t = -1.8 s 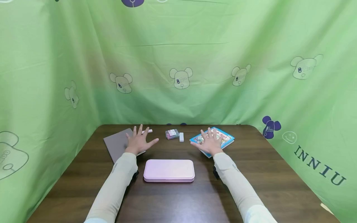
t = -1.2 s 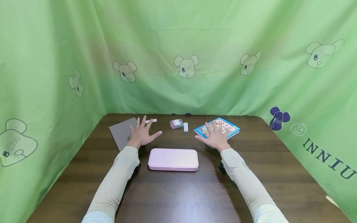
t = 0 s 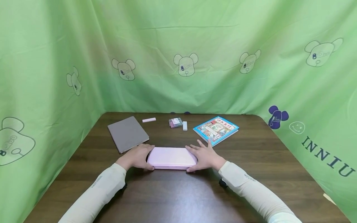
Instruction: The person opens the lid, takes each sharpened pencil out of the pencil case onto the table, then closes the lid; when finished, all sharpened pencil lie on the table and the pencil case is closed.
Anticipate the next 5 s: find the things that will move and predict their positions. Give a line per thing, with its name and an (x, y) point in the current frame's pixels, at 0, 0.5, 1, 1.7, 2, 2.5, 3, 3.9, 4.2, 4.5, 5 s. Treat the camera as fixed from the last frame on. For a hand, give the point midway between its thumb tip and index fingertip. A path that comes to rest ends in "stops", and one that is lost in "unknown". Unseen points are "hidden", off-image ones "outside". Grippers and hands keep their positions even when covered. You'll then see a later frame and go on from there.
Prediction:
pink pencil case: (172, 158) (171, 158) (172, 158) (173, 156) (173, 154) (173, 151) stops
right hand: (188, 160) (188, 159) (189, 157) (194, 147) (193, 140) (191, 131) (193, 129) (194, 151) (193, 156) stops

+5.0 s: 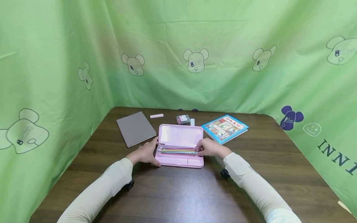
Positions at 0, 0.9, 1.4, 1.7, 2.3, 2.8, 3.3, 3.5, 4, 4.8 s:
light blue pencil: (178, 150) (193, 150) (203, 149) (209, 149) (222, 149) (228, 150) (230, 149) (231, 150) (224, 152) (224, 152)
right hand: (200, 155) (212, 149) (220, 149) (226, 149) (240, 150) (246, 152) (248, 153) (248, 153) (245, 151) (233, 150)

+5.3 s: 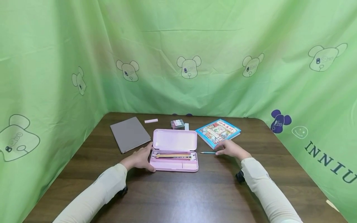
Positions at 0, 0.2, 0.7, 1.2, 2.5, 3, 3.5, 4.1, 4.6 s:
red pencil: hidden hidden hidden hidden (176, 150) (176, 150) (180, 149) (190, 148) (197, 149)
right hand: (218, 153) (215, 153) (206, 153) (197, 155) (194, 158) (193, 155) (197, 154) (205, 153) (212, 154)

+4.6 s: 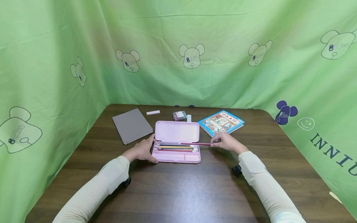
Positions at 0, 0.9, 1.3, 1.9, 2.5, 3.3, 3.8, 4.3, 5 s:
red pencil: (200, 144) (216, 141) (219, 142) (221, 146) (210, 144) stops
right hand: (215, 147) (233, 146) (237, 147) (239, 148) (235, 145) (221, 145) (215, 145) (209, 146) (200, 148)

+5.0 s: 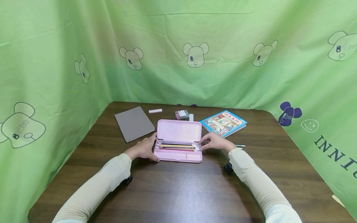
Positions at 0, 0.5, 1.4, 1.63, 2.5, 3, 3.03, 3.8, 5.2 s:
black pencil: hidden hidden (179, 147) (180, 147) (187, 144) (193, 143) (194, 143) (207, 141) (227, 147)
right hand: (202, 148) (200, 150) (201, 151) (201, 151) (205, 145) (212, 144) (212, 144) (225, 145) (246, 152)

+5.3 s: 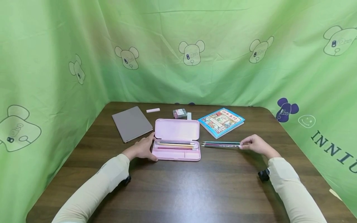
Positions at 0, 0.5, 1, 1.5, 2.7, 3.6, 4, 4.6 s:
right hand: (244, 149) (244, 148) (235, 146) (226, 146) (202, 145) (197, 150) stops

